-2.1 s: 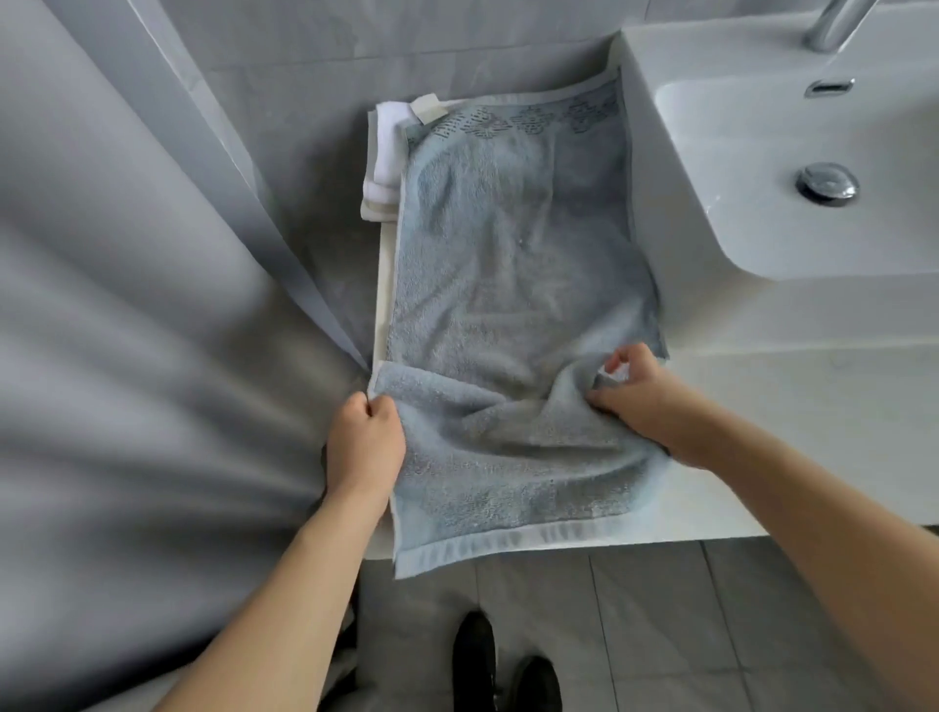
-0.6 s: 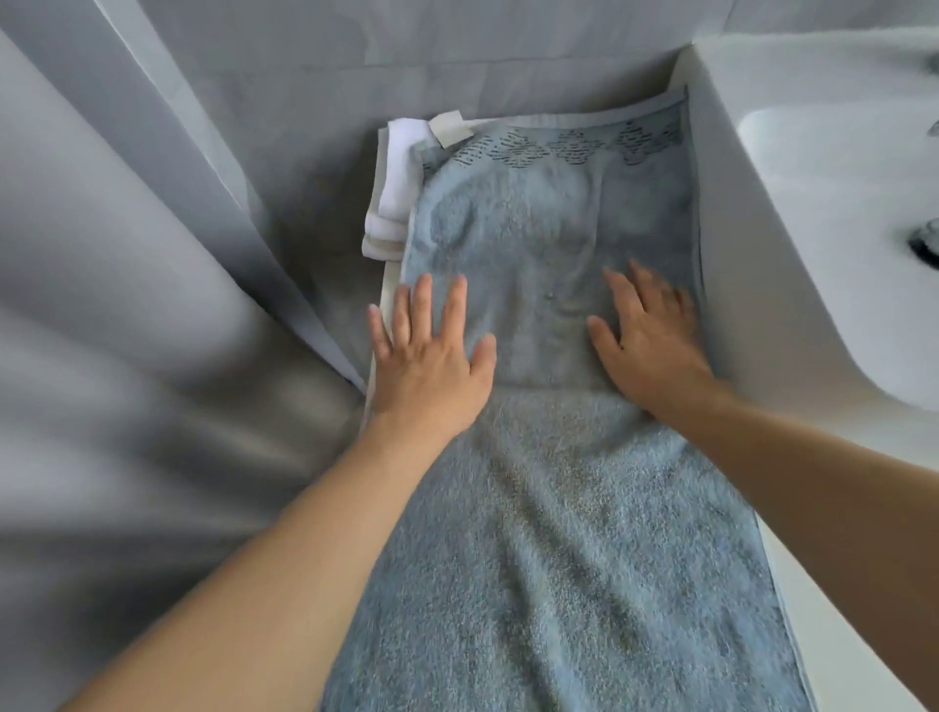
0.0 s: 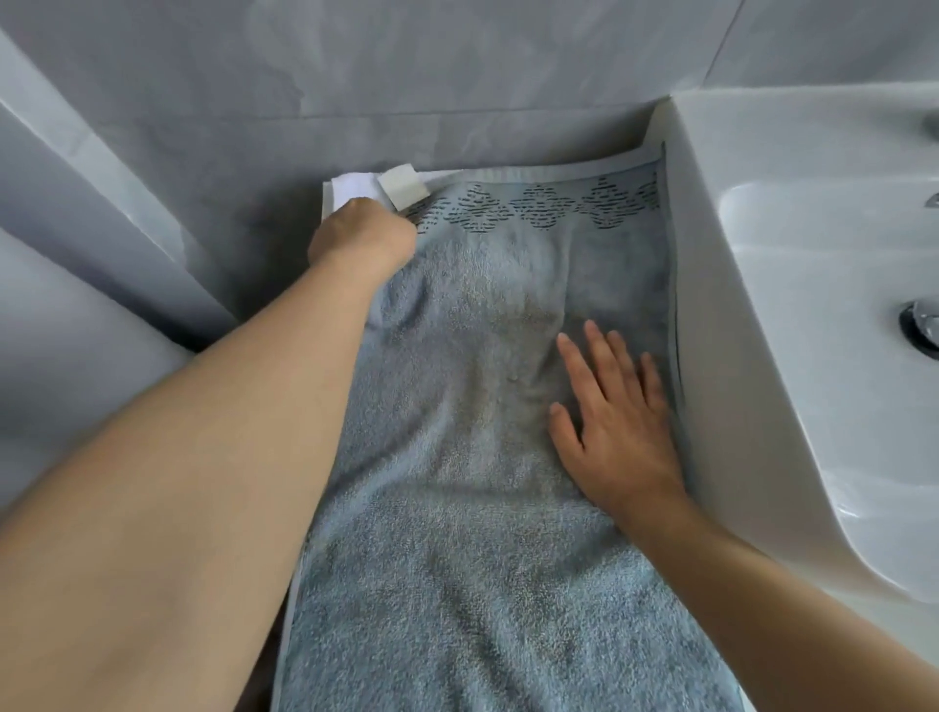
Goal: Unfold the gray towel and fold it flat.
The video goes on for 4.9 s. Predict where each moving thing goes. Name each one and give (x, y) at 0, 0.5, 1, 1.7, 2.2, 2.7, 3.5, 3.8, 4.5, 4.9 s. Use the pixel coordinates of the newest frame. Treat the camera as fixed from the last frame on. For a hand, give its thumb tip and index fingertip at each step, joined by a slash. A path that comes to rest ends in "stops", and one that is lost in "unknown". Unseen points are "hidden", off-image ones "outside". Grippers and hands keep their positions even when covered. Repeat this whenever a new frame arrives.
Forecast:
gray towel: (499, 440) (499, 429) (537, 439) (516, 435) (507, 439) (500, 487) (502, 539) (500, 558) (501, 568) (503, 583)
left hand: (392, 227)/(375, 226) (391, 210)/(376, 157) (590, 179)/(602, 160) (502, 327)/(491, 263) (463, 437)/(436, 372) (444, 431)/(423, 374) (397, 656)/(379, 556) outside/(454, 631) outside/(400, 684) outside
right hand: (560, 403)/(568, 335) (555, 403)/(564, 338) (578, 397)/(593, 349) (580, 394)/(594, 336) (578, 391)/(588, 335) (560, 542)/(569, 465) (609, 684)/(615, 584) outside/(593, 641) outside outside

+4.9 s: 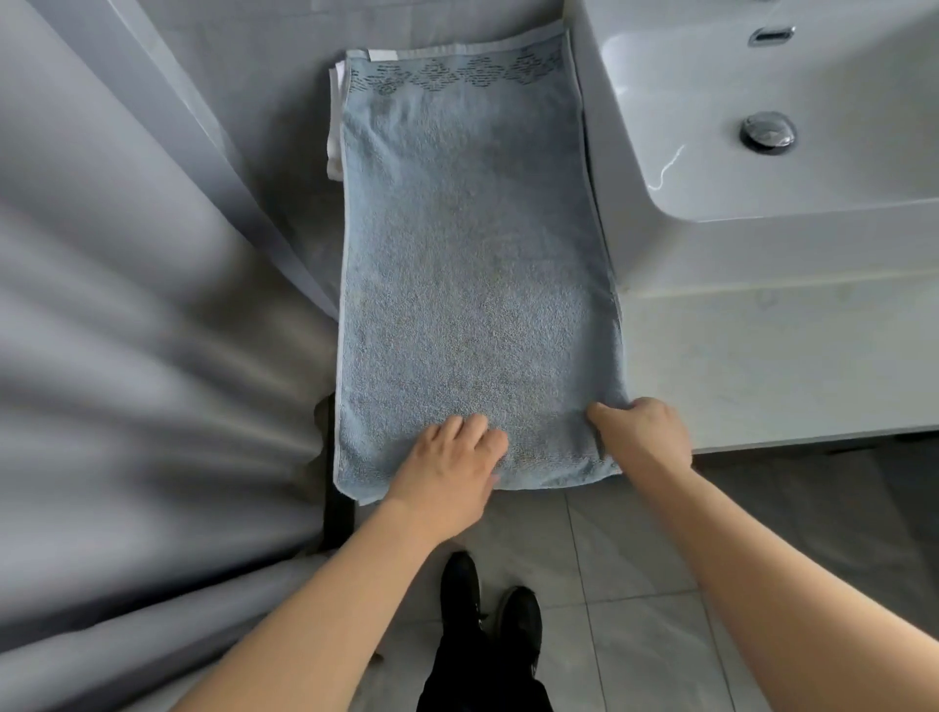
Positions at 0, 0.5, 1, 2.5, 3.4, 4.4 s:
gray towel: (472, 279) (476, 272) (473, 250) (451, 132) (462, 152) (471, 140)
left hand: (503, 473)/(493, 446) (463, 403)/(464, 403) (486, 470)/(478, 441) (308, 66)/(319, 72) (361, 51)/(357, 65) (444, 55)/(443, 48)
right hand: (596, 413)/(613, 436) (610, 402)/(606, 383) (598, 364)/(583, 354) (571, 9)/outside (560, 30)/(570, 42) (556, 109)/(560, 119)

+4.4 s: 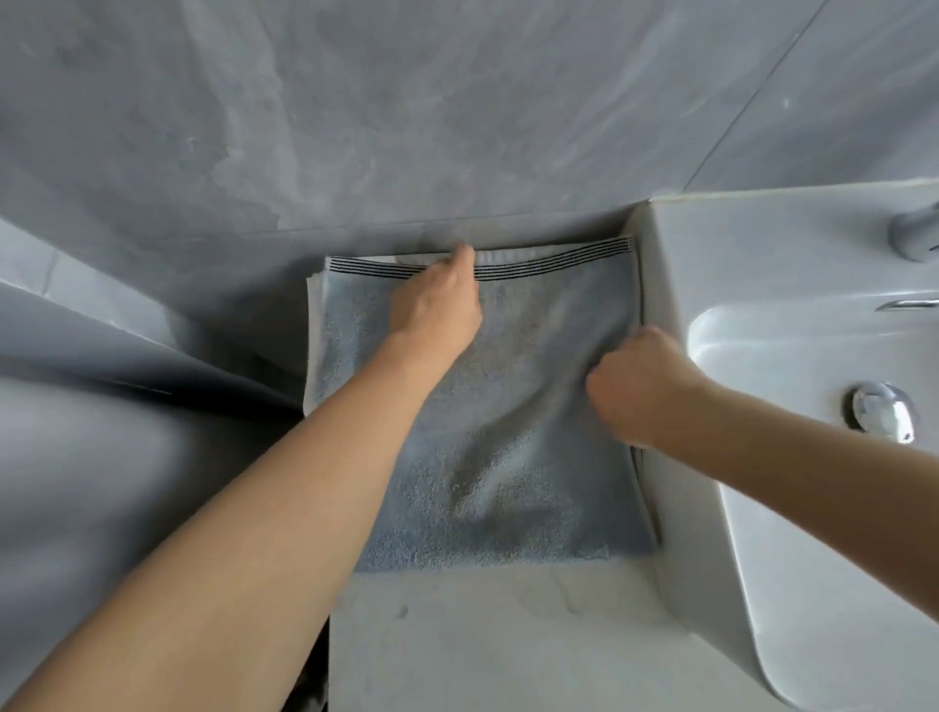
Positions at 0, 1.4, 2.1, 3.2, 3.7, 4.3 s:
gray towel: (496, 411) (514, 404) (492, 402) (485, 379) stops
left hand: (462, 274)/(460, 258) (525, 268)/(532, 249) (425, 329)/(409, 272) (471, 478)/(473, 421) (414, 501)/(402, 439) (386, 548)/(409, 511)
right hand: (613, 394)/(618, 403) (632, 397)/(626, 394) (545, 302)/(561, 257) (549, 479)/(548, 422) (549, 481)/(562, 423) (586, 552)/(550, 483)

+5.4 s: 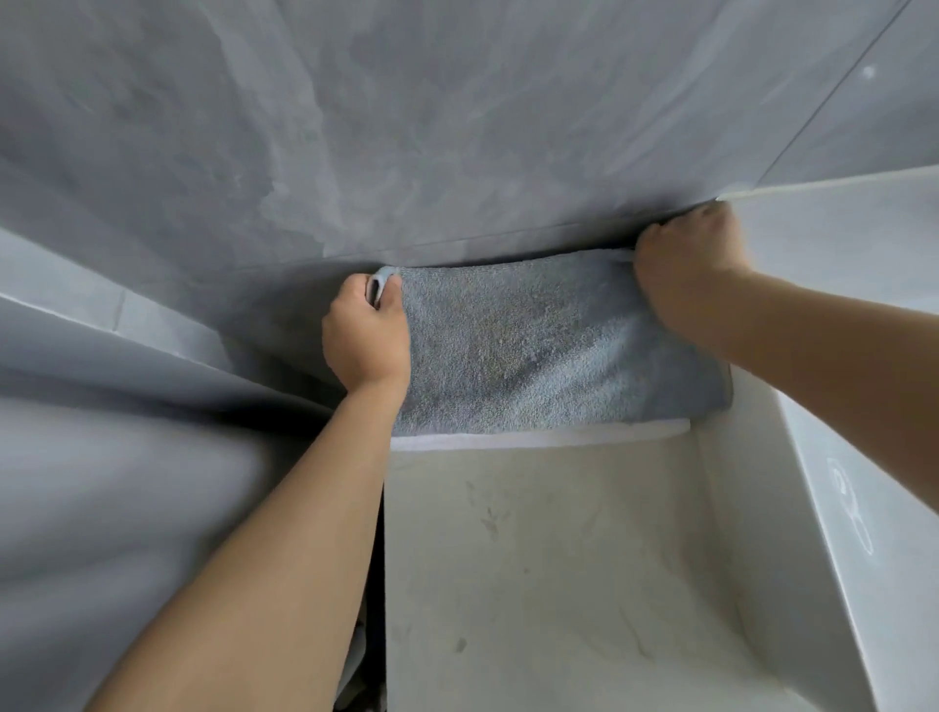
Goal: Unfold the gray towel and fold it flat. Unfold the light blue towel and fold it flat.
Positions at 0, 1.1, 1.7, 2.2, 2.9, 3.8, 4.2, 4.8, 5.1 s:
left hand: (389, 277)/(378, 309) (473, 367)/(445, 317) (621, 607)/(590, 537) outside outside outside outside outside outside
right hand: (679, 256)/(668, 247) (615, 391)/(628, 337) outside/(688, 631) outside outside outside outside outside outside

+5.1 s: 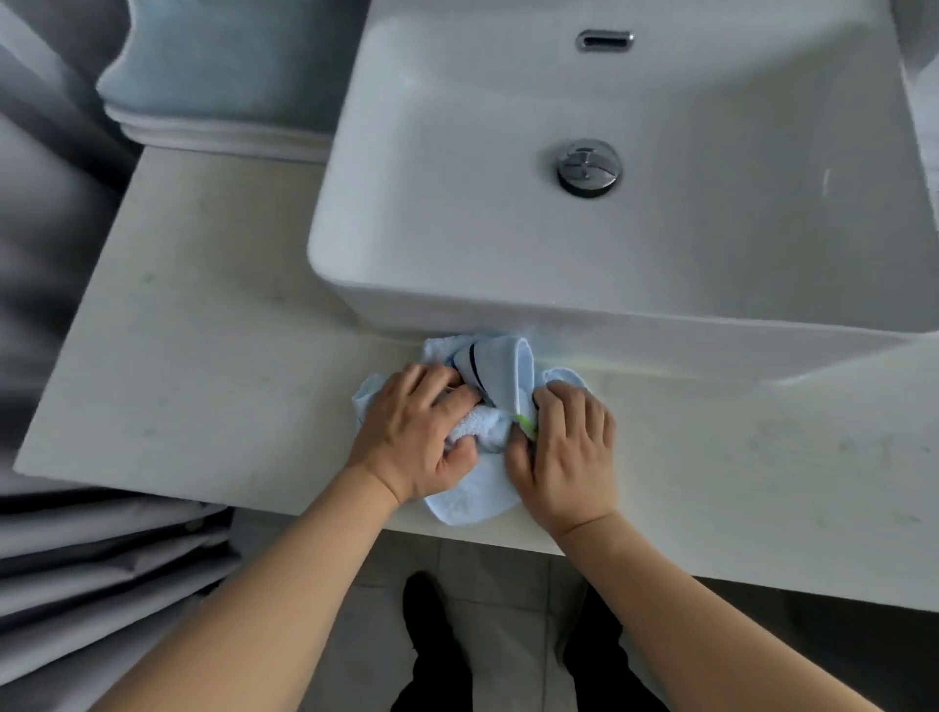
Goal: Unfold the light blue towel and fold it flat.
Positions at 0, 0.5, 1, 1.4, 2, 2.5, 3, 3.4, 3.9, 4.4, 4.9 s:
light blue striped towel: (481, 426) (230, 313) (207, 275) (199, 313) (206, 297) (205, 286) (207, 288) (219, 301) (109, 269) (108, 210) (218, 118)
left hand: (465, 436)/(466, 409) (219, 331)/(229, 313) (196, 258)/(191, 236) (198, 249)/(196, 259) (175, 244)/(180, 250) (186, 239)/(184, 245) (185, 235)/(185, 242) (183, 237)/(187, 243) (28, 180)/(61, 192) (19, 111)/(50, 124) outside/(122, 0)
right hand: (523, 424)/(537, 405) (280, 322)/(305, 295) (276, 280)/(300, 245) (289, 270)/(322, 232) (308, 264)/(336, 241) (307, 264)/(337, 238) (305, 264)/(336, 240) (303, 267)/(326, 258) (215, 219)/(219, 197) (271, 133)/(244, 99) outside

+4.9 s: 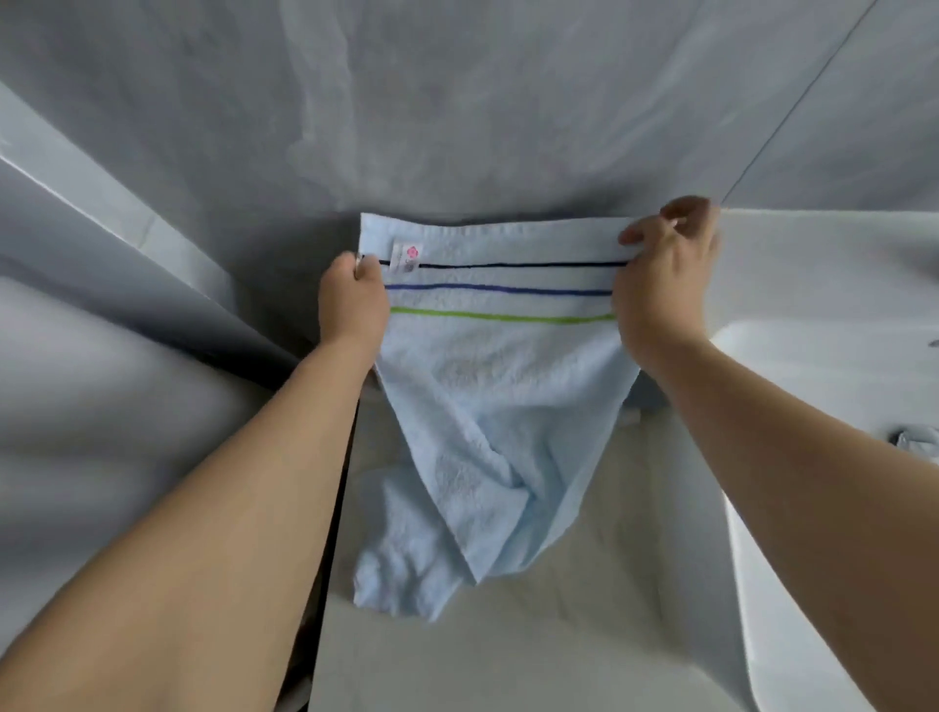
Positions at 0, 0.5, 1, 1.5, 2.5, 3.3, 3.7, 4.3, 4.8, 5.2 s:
light blue striped towel: (491, 411) (492, 410) (495, 419) (502, 434) (492, 482) (484, 556) (486, 574) (493, 631) (497, 594) (485, 520)
left hand: (364, 260)/(375, 281) (372, 266)/(361, 270) (407, 448)/(423, 454) (459, 523)/(428, 528) (341, 571)/(363, 580) outside outside/(370, 710) outside (459, 678)/(437, 590) (595, 474)/(616, 429)
right hand: (655, 267)/(632, 243) (607, 310)/(622, 259) (594, 483)/(580, 478) (553, 549)/(547, 538) (612, 578)/(603, 596) outside/(591, 696) outside outside (594, 658)/(598, 592) (612, 658)/(611, 630)

